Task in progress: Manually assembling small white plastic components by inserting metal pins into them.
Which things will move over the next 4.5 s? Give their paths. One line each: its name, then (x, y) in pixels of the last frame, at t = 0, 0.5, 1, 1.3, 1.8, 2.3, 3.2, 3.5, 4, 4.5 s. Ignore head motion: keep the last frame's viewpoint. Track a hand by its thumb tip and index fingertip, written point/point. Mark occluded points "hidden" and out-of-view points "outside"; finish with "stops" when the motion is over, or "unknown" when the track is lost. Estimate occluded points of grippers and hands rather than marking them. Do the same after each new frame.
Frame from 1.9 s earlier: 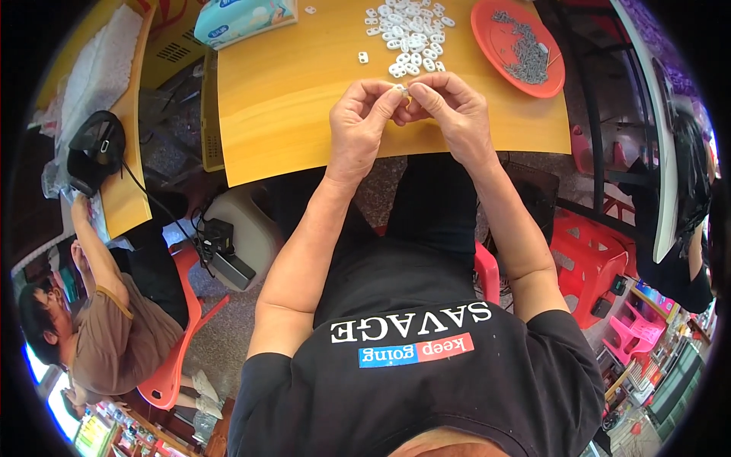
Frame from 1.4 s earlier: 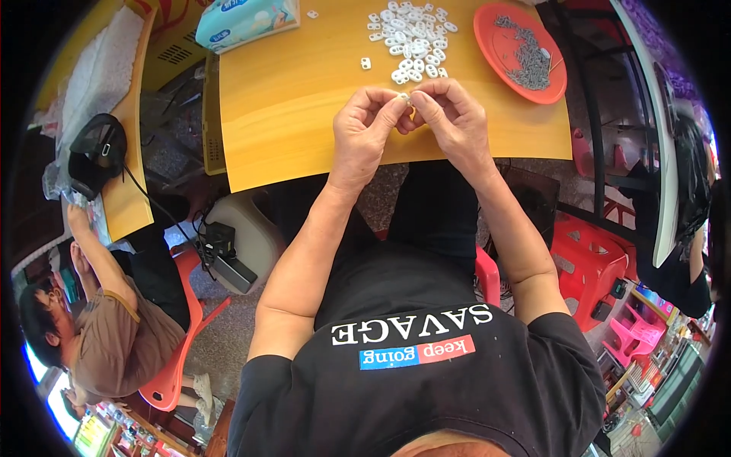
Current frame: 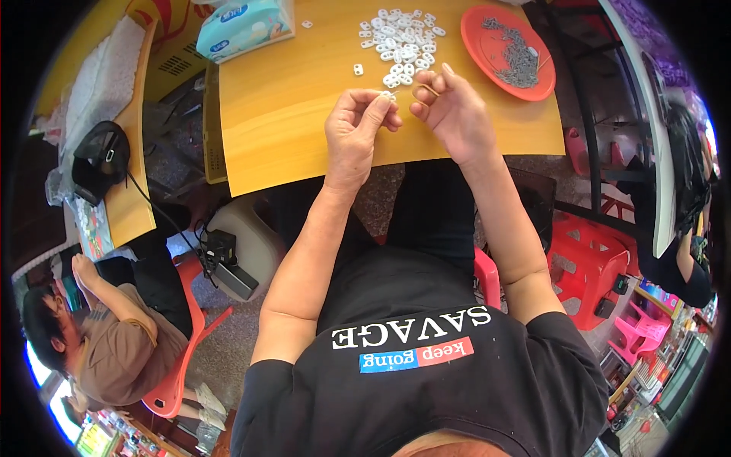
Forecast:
small white two-hole plastic piece: (387, 95) (385, 98) (400, 109) (401, 107) (407, 113) (411, 117) (390, 101) stops
left hand: (384, 98)/(384, 98) (382, 103)/(382, 101) (397, 113)/(396, 107) (401, 113)/(399, 106) (405, 117)/(403, 112) (406, 120)/(406, 115) (384, 102)/(383, 100) stops
right hand: (449, 67)/(444, 91) (423, 84)/(400, 53) (430, 94)/(392, 63) (429, 94)/(395, 67) (430, 69)/(404, 54) (394, 78)/(393, 68) (428, 93)/(415, 82) (426, 98)/(414, 84) (421, 93)/(409, 80) (415, 96)/(407, 81)

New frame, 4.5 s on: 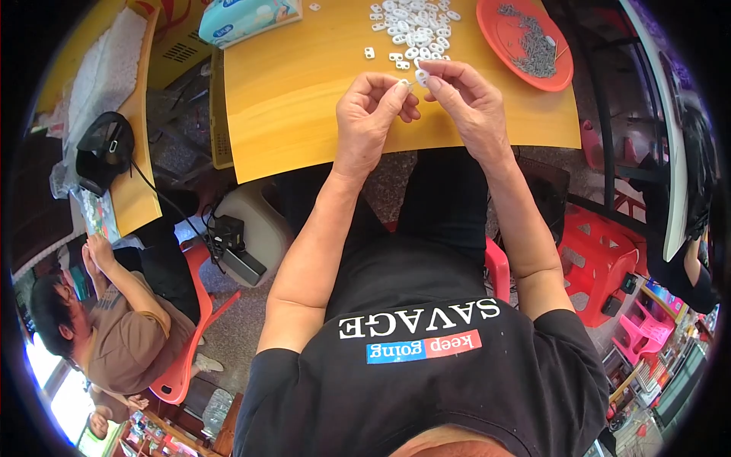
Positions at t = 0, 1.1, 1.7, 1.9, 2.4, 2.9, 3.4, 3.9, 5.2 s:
small white two-hole plastic piece: (404, 82) (413, 100) (404, 127) (391, 129) hidden hidden hidden hidden hidden
oval white plastic cover: (423, 78) (418, 93) (406, 124) (392, 127) hidden hidden hidden hidden hidden
left hand: (402, 86)/(400, 87) (404, 101)/(414, 79) (404, 137)/(428, 126) (387, 134)/(409, 129) (183, 76)/(163, 82) (380, 90)/(384, 75) (377, 94)/(382, 81) (372, 95)/(378, 81) (347, 86)/(351, 72)
right hand: (432, 81)/(423, 65) (436, 92)/(418, 62) (417, 134)/(401, 70) (401, 135)/(389, 68) (434, 93)/(422, 73) (401, 51)/(403, 46) (389, 41)/(396, 39) (392, 46)/(394, 44) (395, 92)/(389, 84)

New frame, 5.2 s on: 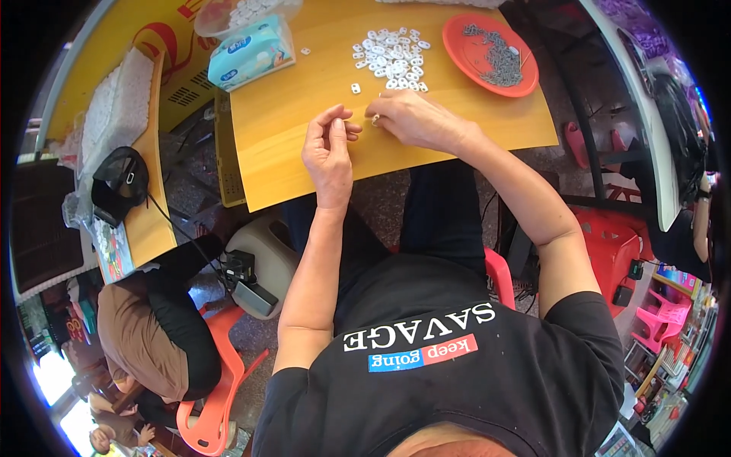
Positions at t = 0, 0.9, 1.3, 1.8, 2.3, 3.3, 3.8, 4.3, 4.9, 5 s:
left hand: (339, 119)/(342, 107) (366, 129)/(354, 93) (368, 126)/(360, 91) (371, 129)/(361, 86) (368, 130)/(355, 85) (359, 127)/(343, 92) (343, 129)/(321, 99) (348, 124)/(309, 100) (337, 124)/(303, 102) (337, 123)/(302, 101)
right hand: (382, 121)/(376, 115) (382, 116)/(357, 76) (385, 117)/(358, 76) (383, 119)/(360, 76) (384, 112)/(365, 66) (375, 120)/(348, 90) (354, 117)/(324, 93) (339, 120)/(310, 97) (331, 131)/(305, 102) (331, 132)/(305, 101)

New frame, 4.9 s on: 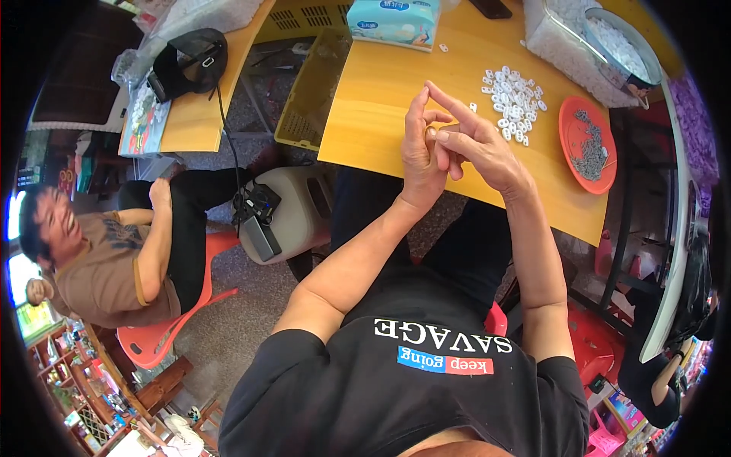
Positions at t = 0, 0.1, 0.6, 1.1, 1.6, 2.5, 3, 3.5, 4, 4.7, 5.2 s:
left hand: (447, 129)/(428, 92) (448, 128)/(428, 91) (434, 128)/(426, 89) (428, 126)/(443, 94) (424, 108)/(432, 90) (438, 82)/(439, 78) (434, 84)/(436, 84) (437, 78)/(440, 76) (464, 99)/(458, 92) (461, 129)/(459, 91) (459, 132)/(463, 87)
right hand: (444, 133)/(430, 93) (443, 134)/(430, 92) (460, 136)/(450, 84) (461, 135)/(450, 81) (465, 130)/(442, 78) (462, 123)/(435, 78) (461, 122)/(436, 80) (478, 89)/(476, 51) (545, 72)/(496, 47) (571, 88)/(505, 48) (570, 87)/(507, 47)

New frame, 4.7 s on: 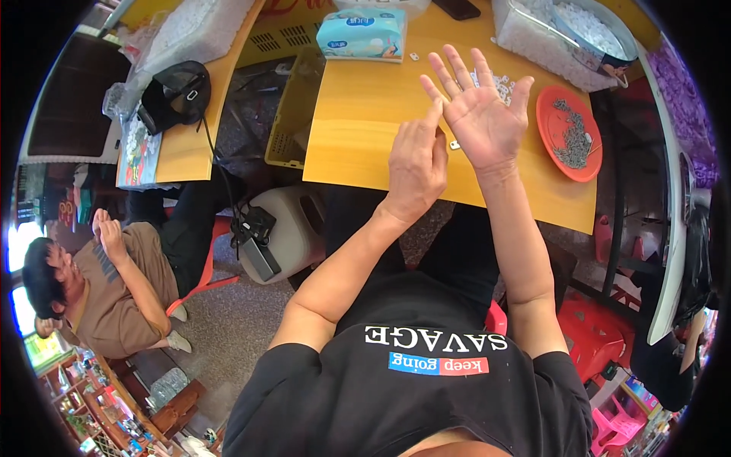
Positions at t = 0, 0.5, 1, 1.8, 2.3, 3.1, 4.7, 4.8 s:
small white two-hole plastic piece: (455, 145) (455, 145) (455, 145) (455, 145) (461, 141) (471, 135) (472, 146) (473, 146)
left hand: (437, 136)/(430, 99) (436, 139)/(433, 95) (370, 104)/(340, 76) (413, 114)/(408, 94) (418, 139)/(423, 127) (463, 142)/(468, 130) (467, 150)/(469, 144) (467, 150)/(469, 145)
right hand: (540, 80)/(474, 49) (540, 79)/(475, 47) (410, 148)/(408, 98) (456, 116)/(457, 105) (455, 141)/(459, 136) (484, 137)/(476, 125) (486, 152)/(488, 134) (489, 152)/(491, 137)

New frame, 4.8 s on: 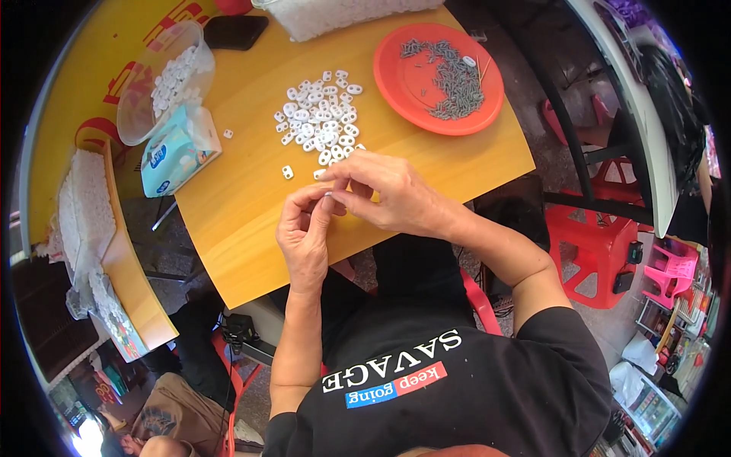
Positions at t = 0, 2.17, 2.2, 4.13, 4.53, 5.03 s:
small metal pin: hidden hidden hidden (438, 62) (409, 91) (418, 72)
right hand: (346, 192)/(335, 176) (423, 62)/(426, 55) (422, 62)/(426, 55) (446, 58)/(430, 57) (417, 89)/(400, 85) (427, 69)/(417, 66)

